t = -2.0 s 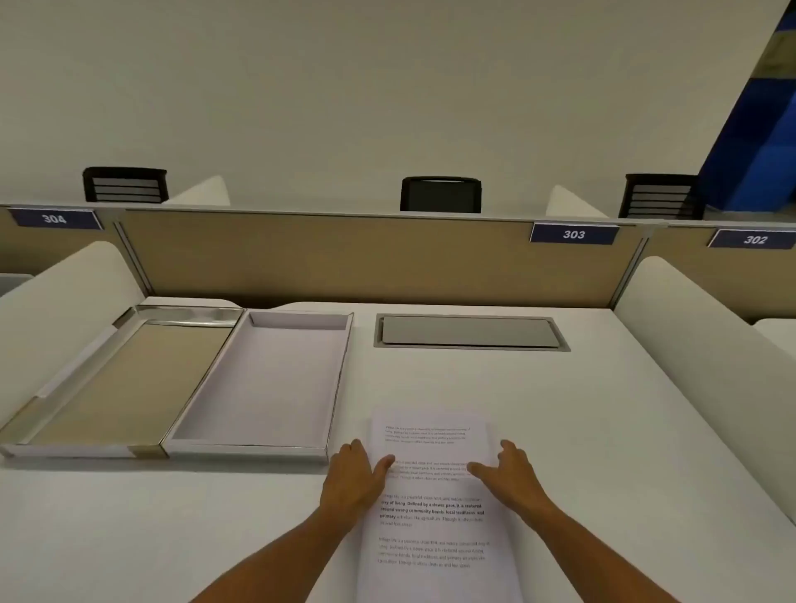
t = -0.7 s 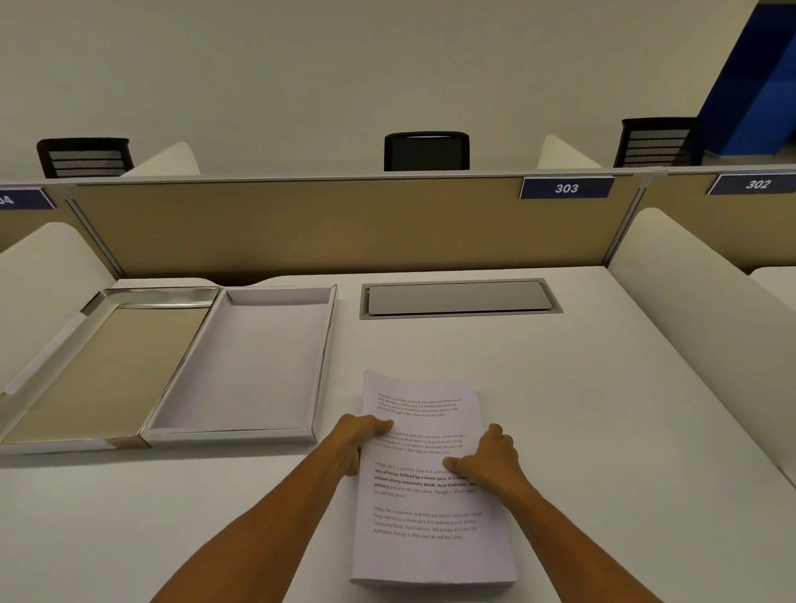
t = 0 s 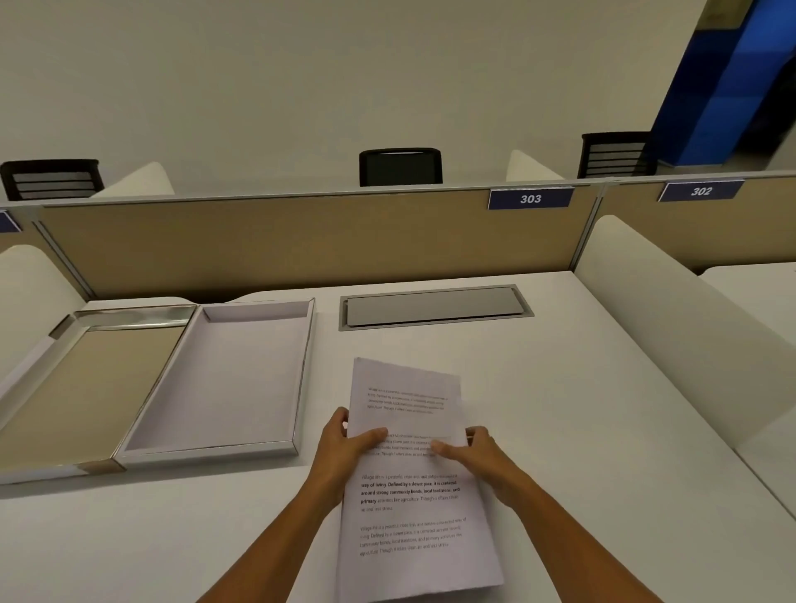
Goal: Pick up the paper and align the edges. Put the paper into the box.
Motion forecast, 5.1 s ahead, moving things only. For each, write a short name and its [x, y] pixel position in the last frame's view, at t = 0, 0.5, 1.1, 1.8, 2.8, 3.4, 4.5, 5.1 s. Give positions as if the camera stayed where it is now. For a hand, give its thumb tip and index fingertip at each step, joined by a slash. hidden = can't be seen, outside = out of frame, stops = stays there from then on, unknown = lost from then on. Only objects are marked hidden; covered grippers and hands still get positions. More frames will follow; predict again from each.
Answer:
stack of printed paper: [413, 472] [411, 444] [399, 432] [401, 423] [407, 437] [403, 429] [350, 424] [252, 407]
left hand: [385, 432]/[366, 419] [372, 417]/[354, 389] [355, 424]/[341, 394] [355, 422]/[340, 391] [351, 461]/[346, 432] [342, 438]/[336, 410] [295, 405]/[290, 402] [202, 386]/[204, 392]
right hand: [427, 443]/[462, 430] [457, 417]/[468, 403] [455, 437]/[458, 413] [464, 426]/[453, 409] [461, 458]/[453, 430] [463, 440]/[452, 415] [404, 405]/[396, 402] [304, 379]/[293, 381]

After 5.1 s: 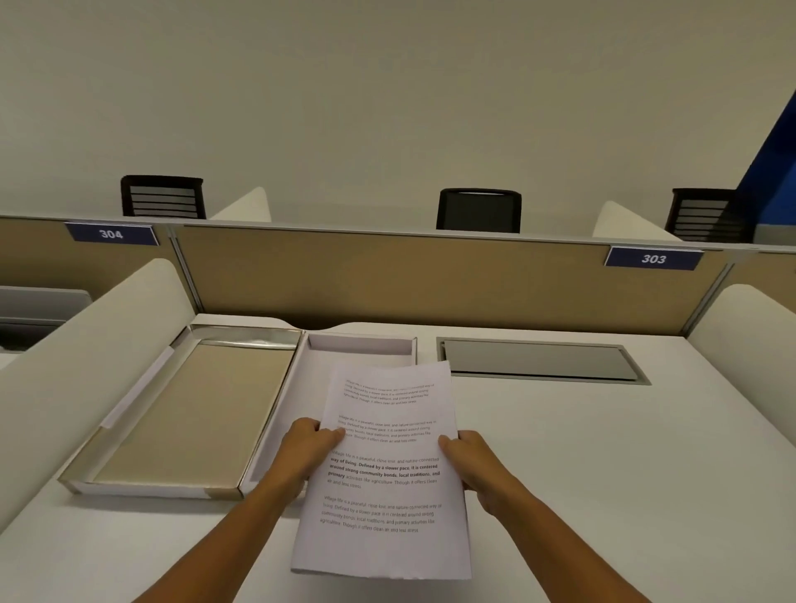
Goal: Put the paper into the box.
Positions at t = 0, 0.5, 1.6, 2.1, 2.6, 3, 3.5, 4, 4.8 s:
stack of printed paper: [387, 458] [354, 394] [350, 409] [350, 413] [349, 412] [353, 414] stops
left hand: [338, 427]/[337, 433] [310, 370]/[313, 373] [312, 385]/[313, 389] [314, 386]/[312, 394] [330, 416]/[319, 381] [327, 472]/[329, 397] [323, 474]/[332, 406] stops
right hand: [441, 435]/[428, 435] [397, 376]/[395, 378] [380, 396]/[385, 401] [378, 404]/[396, 399] [366, 388]/[385, 370] [347, 359]/[362, 345] [339, 362]/[354, 349] [333, 362]/[341, 350] [334, 362]/[341, 349]

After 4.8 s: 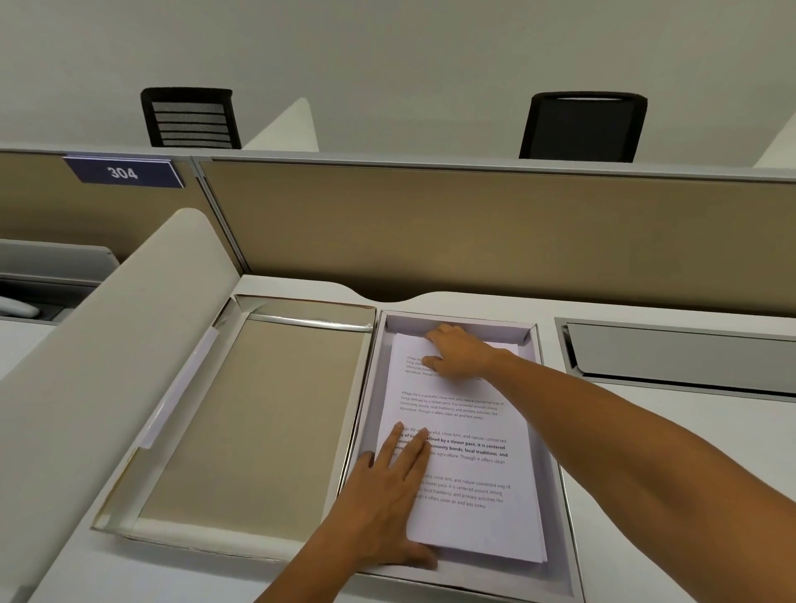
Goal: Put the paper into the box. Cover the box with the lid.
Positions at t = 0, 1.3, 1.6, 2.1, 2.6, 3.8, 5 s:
gold-trimmed box lid: [249, 419] [249, 419] [251, 432] [228, 440] [277, 413] [385, 432] [454, 443]
left hand: [445, 556]/[431, 438] [237, 534]/[154, 536] [208, 543]/[181, 539] [206, 527]/[151, 515] [265, 533]/[174, 498] [295, 470]/[309, 507] [362, 489]/[346, 466]
right hand: [425, 359]/[429, 337] [408, 424]/[419, 368] [397, 415]/[409, 363] [377, 416]/[392, 362] [303, 372]/[316, 354] [507, 439]/[489, 419] [565, 476]/[566, 459]

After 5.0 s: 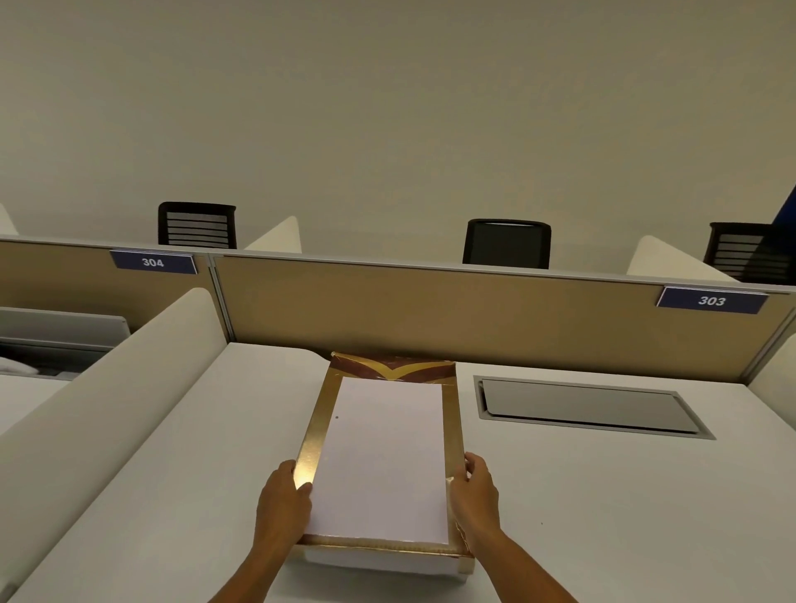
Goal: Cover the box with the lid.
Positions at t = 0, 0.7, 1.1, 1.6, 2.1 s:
left hand: [310, 484]/[299, 469] [372, 452]/[347, 413] [375, 438]/[353, 412] [376, 444]/[355, 423] [381, 440]/[356, 412]
right hand: [456, 466]/[460, 459] [408, 445]/[434, 418] [397, 444]/[418, 409] stops

